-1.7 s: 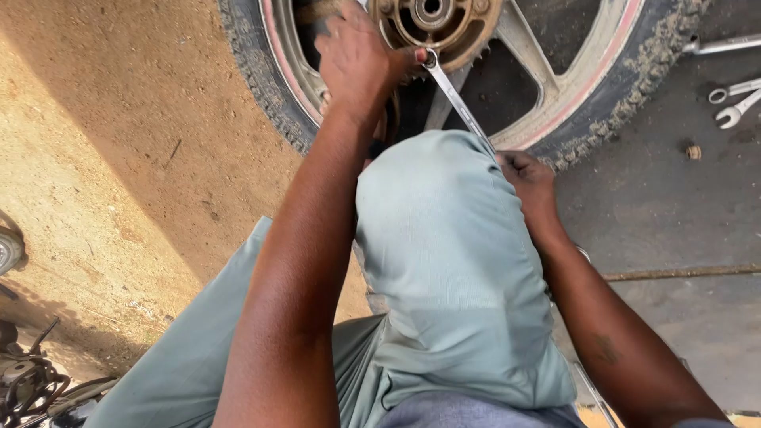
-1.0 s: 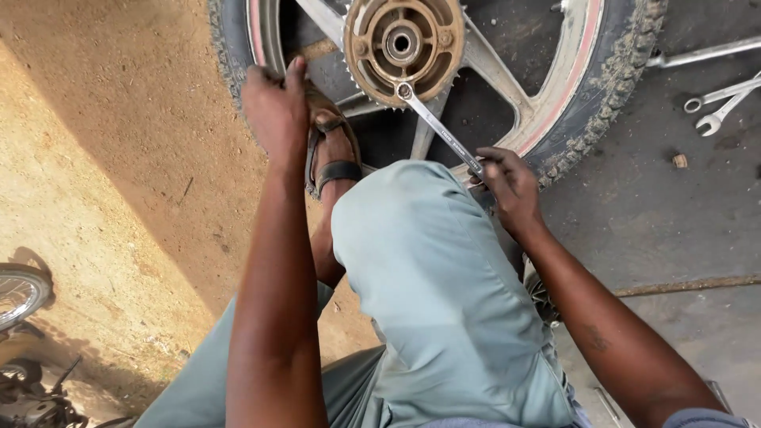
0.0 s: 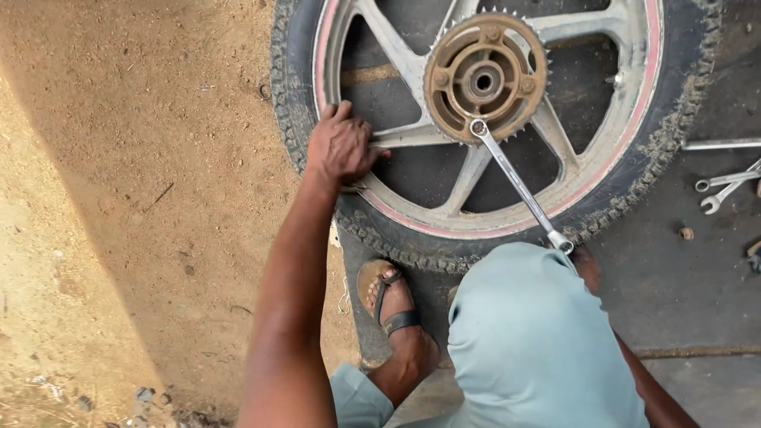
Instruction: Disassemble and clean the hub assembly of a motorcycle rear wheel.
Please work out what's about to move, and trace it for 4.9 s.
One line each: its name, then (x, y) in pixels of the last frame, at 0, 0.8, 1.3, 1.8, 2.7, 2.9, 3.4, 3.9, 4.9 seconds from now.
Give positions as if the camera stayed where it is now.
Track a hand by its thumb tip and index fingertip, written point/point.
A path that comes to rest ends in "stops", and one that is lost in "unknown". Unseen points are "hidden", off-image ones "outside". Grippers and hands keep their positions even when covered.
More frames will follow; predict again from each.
motorcycle rear wheel with sprocket: (484, 83) (463, 79) (488, 70) (494, 46) (481, 47) (475, 40) (477, 49) (482, 43) (455, 80)
long double ring spanner: (521, 187) (521, 187) (521, 187) (534, 102) (534, 124) (540, 132) (538, 127) (461, 79) (475, 134)
small dirty brown rag: hidden hidden hidden (418, 23) (408, 31) (399, 38) (400, 48) (407, 35) hidden
left hand: (391, 154)/(352, 152) (323, 188)/(329, 159) (483, 85)/outside (479, 110)/outside (468, 82)/outside (470, 86)/outside (452, 68)/outside (471, 91)/outside (229, 181)/(247, 176)
right hand: (563, 255)/(575, 258) (592, 141)/(669, 95) (595, 150)/(669, 102) (623, 117)/(675, 91) (732, 39)/(690, 17) outside/(753, 35) outside outside (457, 201)/(445, 203)

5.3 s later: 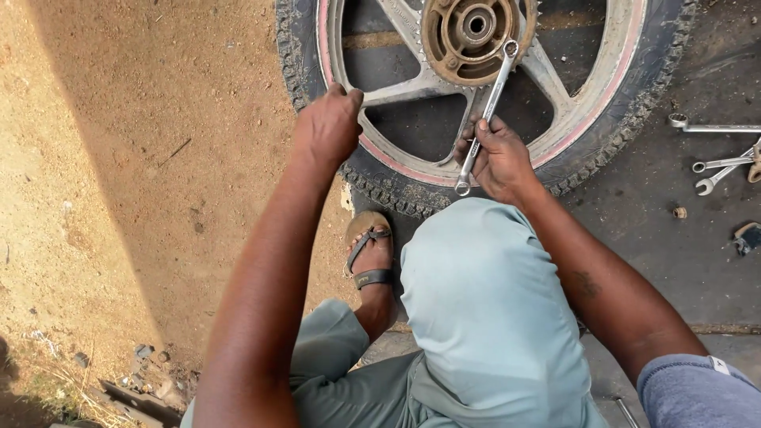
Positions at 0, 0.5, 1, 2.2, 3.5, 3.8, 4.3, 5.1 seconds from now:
motorcycle rear wheel with sprocket: (478, 42) (479, 50) (480, 59) (488, 27) (494, 21) (489, 4) (496, 22) (493, 10)
long double ring spanner: (486, 118) (498, 115) (516, 98) (481, 108) (479, 108) (485, 89) (508, 86) (511, 58)
left hand: (346, 121)/(349, 99) (328, 157)/(330, 113) (440, 71)/(381, 53) outside (418, 38)/outside (425, 49)/outside (435, 24)/outside (431, 40)/outside
right hand: (485, 118)/(475, 118) (498, 120)/(493, 124) (511, 102)/(513, 108) (622, 139)/(608, 118) (636, 150)/(677, 111) (651, 72)/(691, 39) (690, 63)/(716, 29) (693, 79)/(685, 66)

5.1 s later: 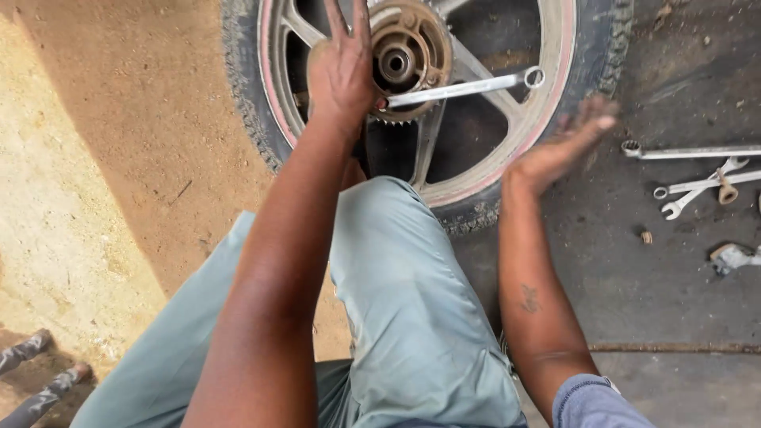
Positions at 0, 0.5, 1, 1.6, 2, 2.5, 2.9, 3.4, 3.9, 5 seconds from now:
motorcycle rear wheel with sprocket: (414, 65) (397, 46) (397, 46) (384, 76) (377, 57) (393, 66) stops
long double ring spanner: (458, 90) (415, 8) (430, 63) (448, 131) (431, 134) (434, 138) (377, 163) (462, 117) (387, 94) (434, 177)
small dirty brown rag: hidden (120, 124) (230, 210) hidden hidden hidden hidden hidden hidden hidden
left hand: (369, 90)/outside (158, 103)/(111, 99) (229, 153)/(212, 131) (236, 68)/(208, 33) (218, 50)/(207, 64) (225, 46)/(220, 57) (223, 46)/(221, 57) (224, 51)/(218, 62) stops
right hand: (606, 125)/(616, 101) outside (260, 49)/(274, 32) (472, 174)/(484, 141) (413, 122)/(434, 131) (430, 138)/(432, 137) (380, 153)/(374, 157) (452, 105)/(455, 107) (390, 76)/(384, 85) (602, 23)/(582, 64)

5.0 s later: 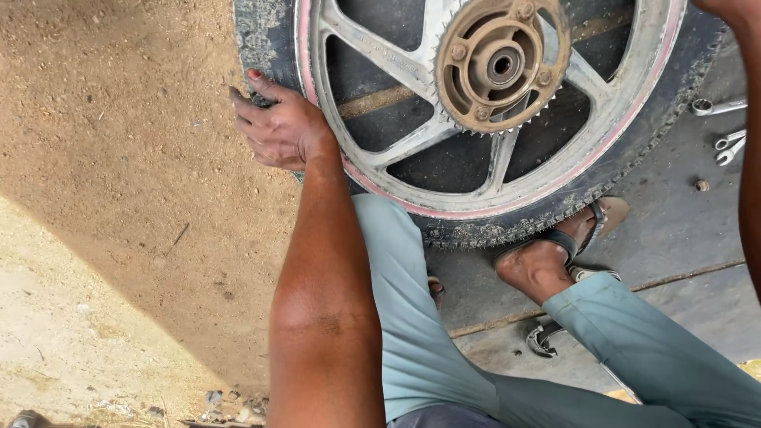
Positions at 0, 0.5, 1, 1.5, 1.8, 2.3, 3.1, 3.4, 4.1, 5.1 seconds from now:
long double ring spanner: (536, 179) (551, 207) (535, 152) (648, 86) (624, 115) (444, 132) (388, 68) (363, 41) (462, 158) (465, 165)
left hand: (248, 70)/(227, 87) (247, 73)/(229, 90) (252, 70)/(237, 87) (252, 78)/(236, 91) (254, 77)/(237, 91) (256, 71)/(242, 83) stops
right hand: outside/(686, 23) (576, 157)/(538, 179) (547, 121)/(531, 124) (600, 98)/(605, 93) (598, 109)/(599, 109) (455, 108)/(440, 122) unknown

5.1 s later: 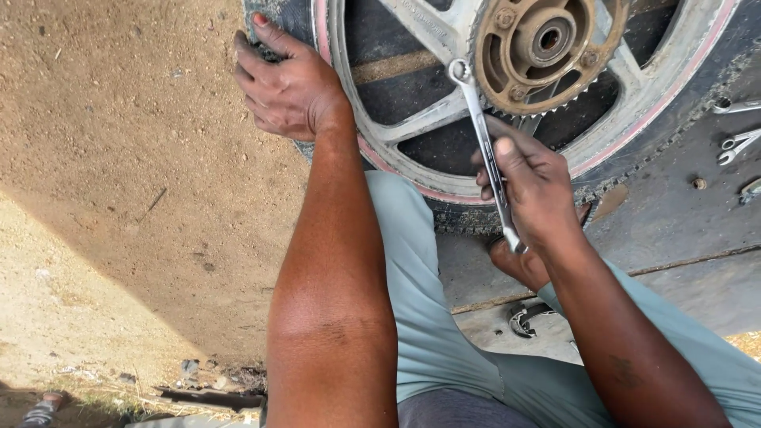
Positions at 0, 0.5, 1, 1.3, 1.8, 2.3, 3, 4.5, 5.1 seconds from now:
motorcycle rear wheel with sprocket: (533, 53) (530, 52) (538, 52) (534, 45) (542, 40) (533, 34) (524, 35) stops
long double ring spanner: (489, 157) (470, 109) (630, 24) (522, 4) (546, 111) outside (683, 134) (686, 140) (659, 107)
left hand: (262, 24)/(238, 35) (260, 26)/(235, 37) (274, 30)/(251, 40) (273, 20)/(250, 34) (269, 15)/(248, 32) (267, 7)/(246, 31) (262, 12)/(247, 37) stops
right hand: (491, 149)/(484, 132) (480, 101)/(470, 105) (694, 85)/(694, 96) (592, 47)/(593, 43) (549, 183)/(523, 171) (561, 124)/(551, 103) (595, 128)/(580, 130) (603, 116)/(588, 122) (609, 100)/(621, 90)

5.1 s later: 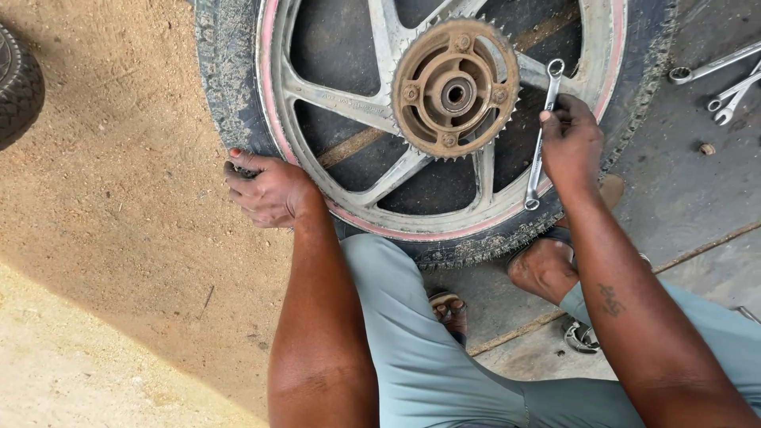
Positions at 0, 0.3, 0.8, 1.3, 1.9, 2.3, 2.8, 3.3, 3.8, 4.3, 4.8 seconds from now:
long double ring spanner: (543, 134) (495, 138) stops
right hand: (547, 117)/(557, 104) (536, 102)/(551, 96) (498, 100)/(517, 100) (506, 97)/(522, 94) (497, 100)/(513, 96) (504, 101)/(507, 94) (506, 97)/(516, 88) (502, 97)/(507, 88) (500, 100)/(508, 91) (446, 146)/(472, 149) (447, 147)/(475, 149)

